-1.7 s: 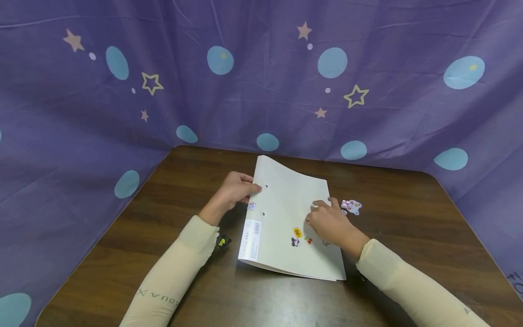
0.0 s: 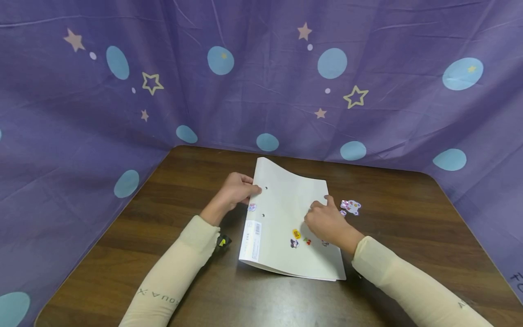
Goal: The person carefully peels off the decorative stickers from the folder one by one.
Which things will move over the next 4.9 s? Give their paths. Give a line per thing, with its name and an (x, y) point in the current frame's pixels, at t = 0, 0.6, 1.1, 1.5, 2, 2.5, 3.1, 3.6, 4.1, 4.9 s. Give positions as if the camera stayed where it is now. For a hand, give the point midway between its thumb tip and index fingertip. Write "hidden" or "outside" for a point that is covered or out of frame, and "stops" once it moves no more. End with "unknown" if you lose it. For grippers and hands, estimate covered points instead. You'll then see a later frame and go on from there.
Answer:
right hand: (307, 224) (312, 217) (327, 211) (336, 213) (336, 217) (337, 216) (320, 221) (315, 224) stops

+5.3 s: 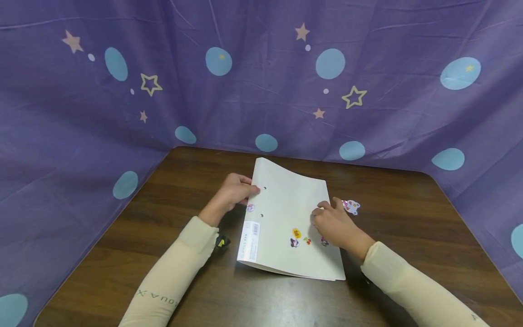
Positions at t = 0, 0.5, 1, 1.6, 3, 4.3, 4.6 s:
right hand: (313, 227) (313, 222) (322, 216) (335, 215) (323, 213) (295, 230) (293, 231)

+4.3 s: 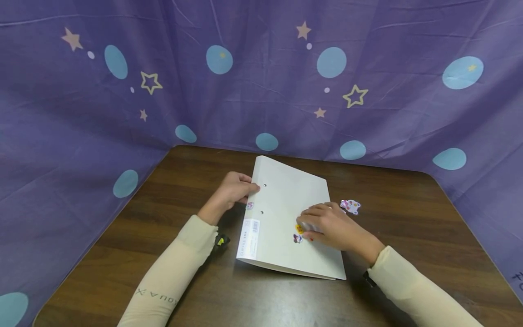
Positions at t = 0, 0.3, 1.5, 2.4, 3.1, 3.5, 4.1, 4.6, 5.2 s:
right hand: (295, 229) (294, 230) (290, 235) (290, 235) (291, 235) (292, 231) (296, 225) (313, 211) (337, 205)

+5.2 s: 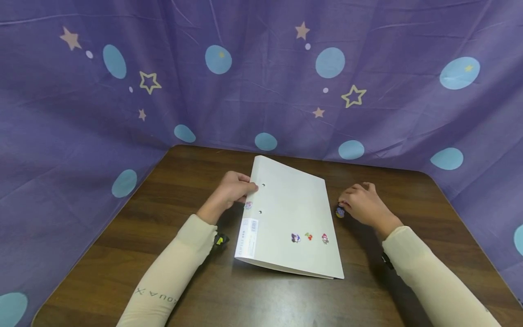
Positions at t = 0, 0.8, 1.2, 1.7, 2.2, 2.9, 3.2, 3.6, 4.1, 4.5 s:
right hand: (335, 204) (338, 208) (334, 207) (313, 213) (297, 222) (289, 235) (288, 238) (287, 239) (286, 241) (285, 243)

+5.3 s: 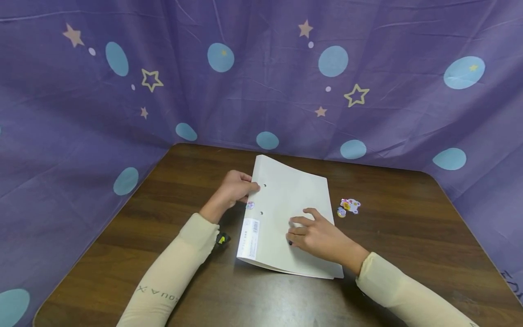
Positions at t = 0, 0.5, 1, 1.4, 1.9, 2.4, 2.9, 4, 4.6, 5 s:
dark purple cartoon character sticker: (290, 243) (289, 243) (289, 243) (288, 242) (292, 239) (293, 238) (297, 237) (342, 211) stops
right hand: (285, 240) (286, 239) (286, 238) (286, 240) (289, 238) (291, 238) (296, 233) (346, 215) stops

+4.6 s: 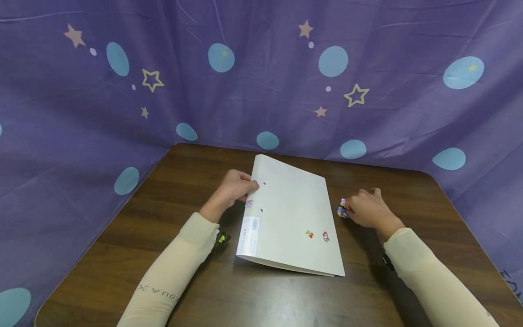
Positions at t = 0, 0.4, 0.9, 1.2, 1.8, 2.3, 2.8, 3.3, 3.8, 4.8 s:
right hand: (346, 215) (346, 213) (336, 212) (323, 216) (309, 230) (305, 236) (304, 237) (302, 238) (300, 236) (305, 231)

